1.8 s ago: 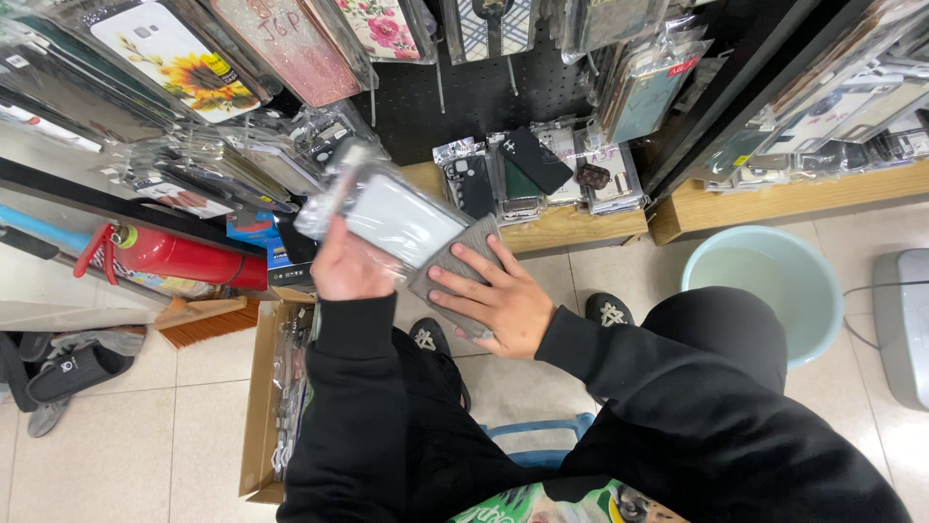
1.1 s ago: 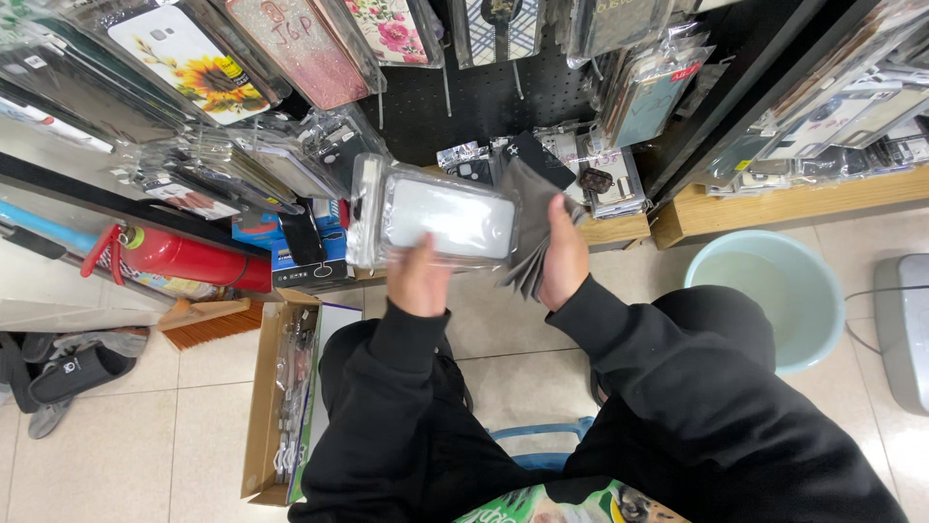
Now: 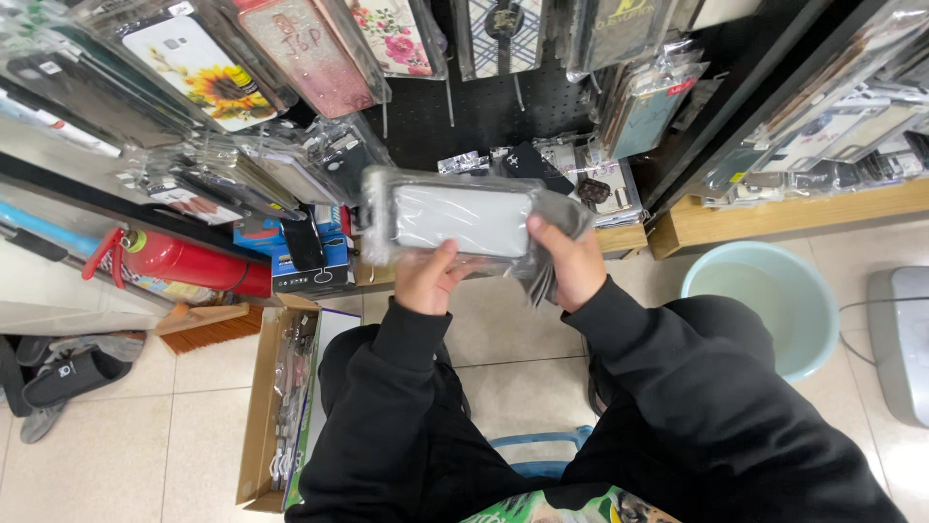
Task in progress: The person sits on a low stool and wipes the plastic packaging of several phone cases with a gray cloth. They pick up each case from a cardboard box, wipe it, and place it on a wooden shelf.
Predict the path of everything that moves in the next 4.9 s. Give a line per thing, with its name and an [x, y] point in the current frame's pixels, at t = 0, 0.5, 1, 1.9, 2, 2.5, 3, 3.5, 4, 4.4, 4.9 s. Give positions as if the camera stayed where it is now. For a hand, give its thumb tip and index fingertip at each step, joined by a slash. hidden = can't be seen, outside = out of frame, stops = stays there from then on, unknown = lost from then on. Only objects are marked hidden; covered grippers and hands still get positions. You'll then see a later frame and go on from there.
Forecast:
gray cloth: [559, 235] [469, 280] [544, 239] [611, 240] [617, 240] [616, 245] [608, 246] [572, 216] [600, 211] [562, 216] [574, 211]
packaged yellow bear phone case: [453, 221] [463, 241] [439, 307] [264, 323] [264, 327] [283, 324] [297, 322] hidden hidden hidden hidden
packaged black phone case: hidden [415, 243] [415, 243] [415, 243] [415, 243] [415, 243] [415, 243] [415, 243] [423, 242] [388, 225] [482, 249]
left hand: [452, 250]/[455, 244] [410, 225]/[464, 213] [415, 287]/[428, 275] [257, 329]/[247, 327] [257, 335]/[249, 336] [282, 329]/[271, 333] [304, 335]/[292, 336] [383, 277]/[370, 272] [416, 265]/[411, 266] [377, 264]/[360, 247] [481, 272]/[481, 250]
right hand: [525, 218]/[538, 197] [456, 333]/[434, 277] [579, 212]/[572, 202] [637, 203]/[641, 194] [645, 201]/[653, 206] [640, 208]/[654, 204] [632, 215]/[638, 225] [595, 215]/[576, 183] [629, 183]/[603, 179] [585, 194]/[578, 171] [562, 247]/[564, 186]

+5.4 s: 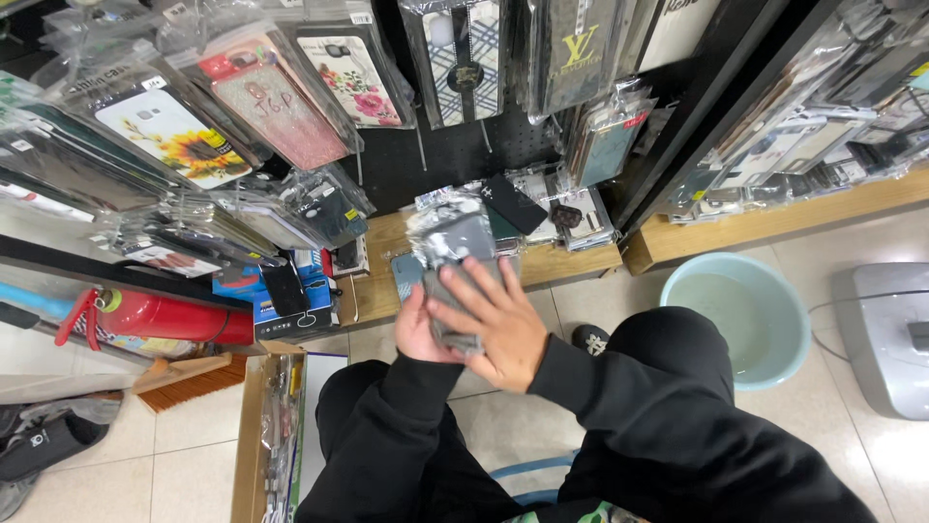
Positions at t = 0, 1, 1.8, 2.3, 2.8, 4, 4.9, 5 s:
gray cloth: [467, 305] [489, 276] [474, 282] [493, 288] [492, 298] [513, 264] [512, 307] [502, 296]
packaged black phone case: [459, 261] [480, 263] [482, 330] [469, 306] [457, 308] [481, 337] [471, 308] [465, 312]
left hand: [416, 280]/[449, 258] [443, 279]/[469, 265] [489, 318]/[465, 263] [482, 301]/[483, 262] [479, 312]/[475, 281] [474, 317]/[460, 267] [456, 286]/[396, 254] [449, 278]/[453, 267]
right hand: [453, 355]/[426, 305] [475, 342]/[452, 286] [496, 320]/[470, 272] [496, 301]/[474, 269] [511, 315]/[482, 287] [523, 288]/[494, 256] [520, 260]/[500, 256] [525, 260]/[501, 251]

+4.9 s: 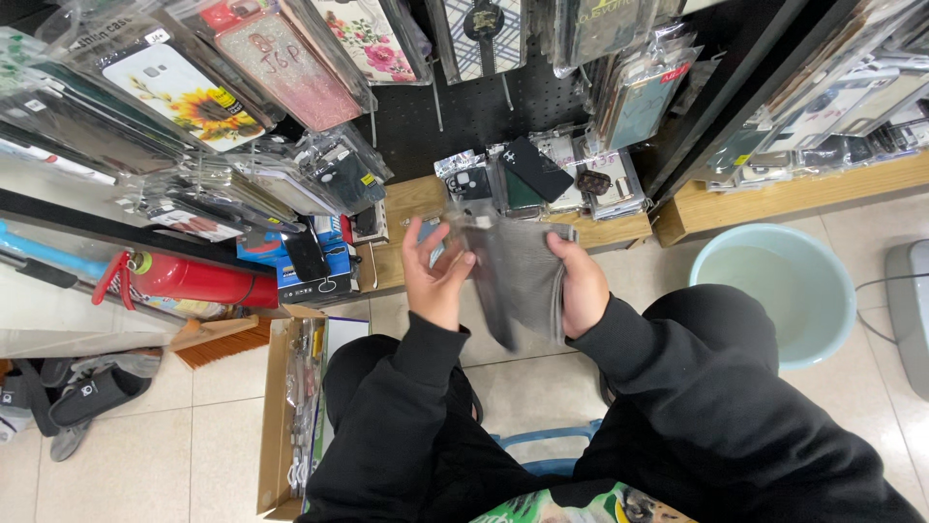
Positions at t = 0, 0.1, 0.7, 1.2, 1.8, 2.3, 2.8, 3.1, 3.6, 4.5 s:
gray cloth: [531, 279] [521, 267] [486, 270] [498, 270] [506, 269] [545, 239] [515, 302] [505, 257] [505, 344] [498, 315]
packaged black phone case: [488, 279] [481, 283] [478, 232] [517, 338] [496, 309] [480, 286] [462, 275] [493, 282] [228, 287] [288, 342]
left hand: [473, 256]/[413, 222] [466, 248]/[471, 236] [435, 245]/[481, 229] [509, 305]/[514, 266] [502, 297]/[515, 263] [464, 291]/[460, 242] [442, 248]/[411, 226] [448, 243]/[484, 234] [220, 293]/[217, 311] [285, 353]/[277, 351]
right hand: [541, 230]/[521, 225] [546, 230]/[522, 221] [460, 334]/[445, 279] [492, 320]/[464, 272] [495, 340]/[452, 286] [565, 229]/[550, 241] [532, 267]/[522, 281] [499, 265]/[478, 251] [494, 317]/[537, 325] [506, 312]/[538, 320]

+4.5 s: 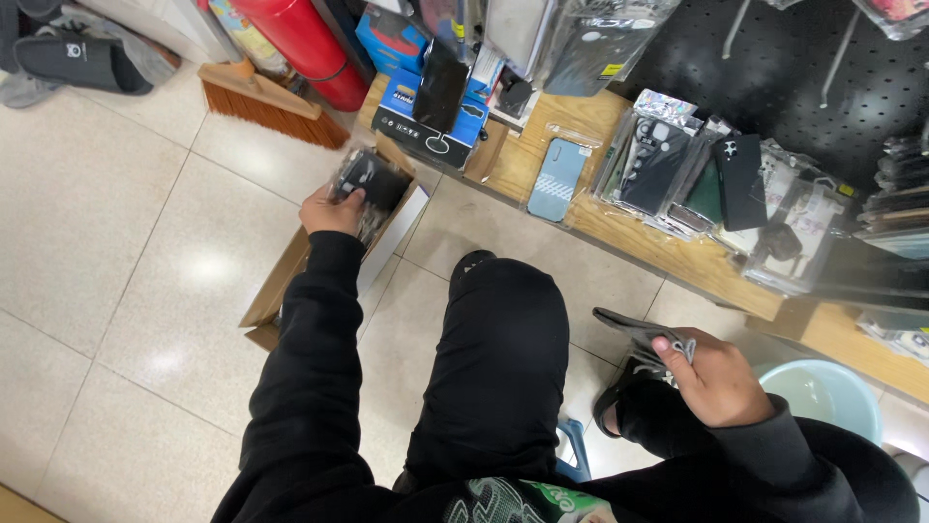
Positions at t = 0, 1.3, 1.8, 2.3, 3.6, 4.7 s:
gray cloth: [643, 333] [737, 329] [758, 330] [764, 256] [816, 327] [850, 390]
packaged light blue phone case: [557, 177] [557, 177] [574, 161] [713, 191] [857, 263] [763, 298]
left hand: [362, 192]/[352, 182] [494, 197]/[486, 186] [546, 196]/[535, 189] [654, 295]/[684, 207] [800, 324]/[821, 273] [713, 332]/[741, 262]
right hand: [662, 342]/[686, 370] [787, 318]/[747, 340] [814, 335]/[770, 349] [751, 310]/[779, 274] [740, 359]/[803, 293] [794, 467]/[780, 368]

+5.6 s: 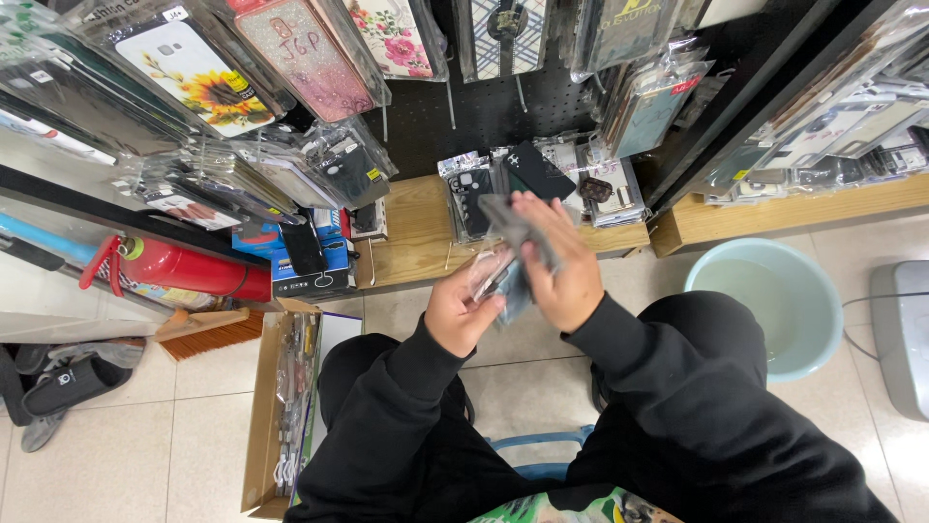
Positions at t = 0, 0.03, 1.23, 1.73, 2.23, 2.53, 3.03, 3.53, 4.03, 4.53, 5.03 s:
gray cloth: [520, 232] [526, 235] [516, 228] [518, 297] [521, 263] [486, 327] [472, 311] [508, 241] [518, 247] [526, 226] [533, 289]
packaged light blue phone case: [505, 283] [509, 285] [515, 302] [479, 300] [473, 247] [402, 229] [443, 239] [524, 318] [503, 304] [518, 309] [460, 281]
left hand: [508, 296]/[510, 262] [509, 297]/[510, 260] [494, 288]/[491, 233] [452, 234]/[410, 231] [469, 226]/[465, 211] [357, 206]/[383, 176] [388, 213]/[433, 195] [528, 304]/[533, 250] [508, 323]/[510, 257] [500, 312]/[518, 260] [402, 227]/[407, 215]
right hand: [529, 244]/[513, 206] [535, 236]/[519, 201] [513, 242]/[507, 201] [528, 243]/[510, 252] [551, 271]/[503, 216] [500, 319]/[453, 284] [463, 367]/[432, 322] [516, 259]/[495, 210] [515, 266]/[498, 223] [532, 222]/[521, 246] [526, 249]/[509, 252]

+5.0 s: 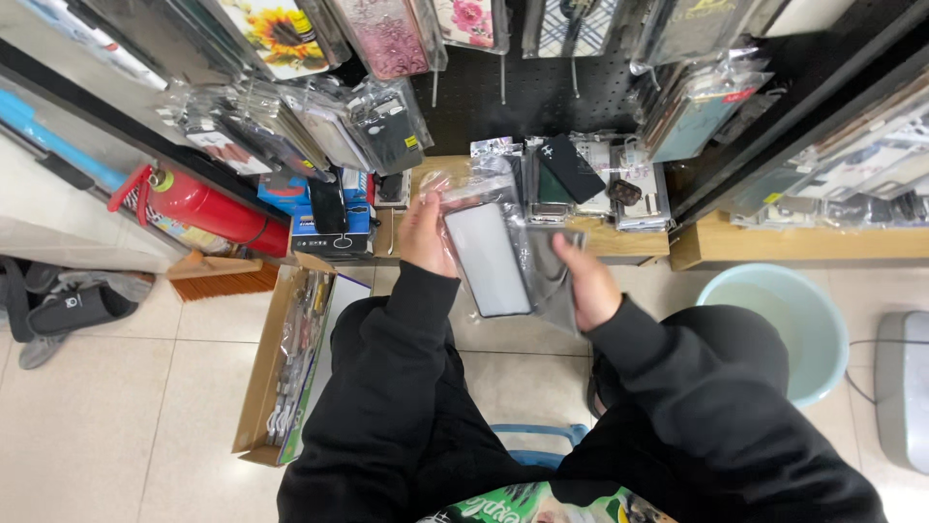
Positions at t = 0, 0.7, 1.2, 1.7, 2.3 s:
gray cloth: [555, 273] [517, 242] [507, 325] [551, 297] [549, 289]
packaged light blue phone case: [485, 254] [493, 207] [223, 240] [269, 288] [304, 283]
left hand: [438, 192]/[443, 181] [472, 201]/[512, 199] [169, 238]/[172, 213] [263, 295]/[254, 294] [305, 293]/[291, 295]
right hand: [555, 233]/[536, 234] [482, 294]/[466, 240] [511, 297]/[498, 290] [561, 279]/[588, 303] [557, 277]/[579, 299]

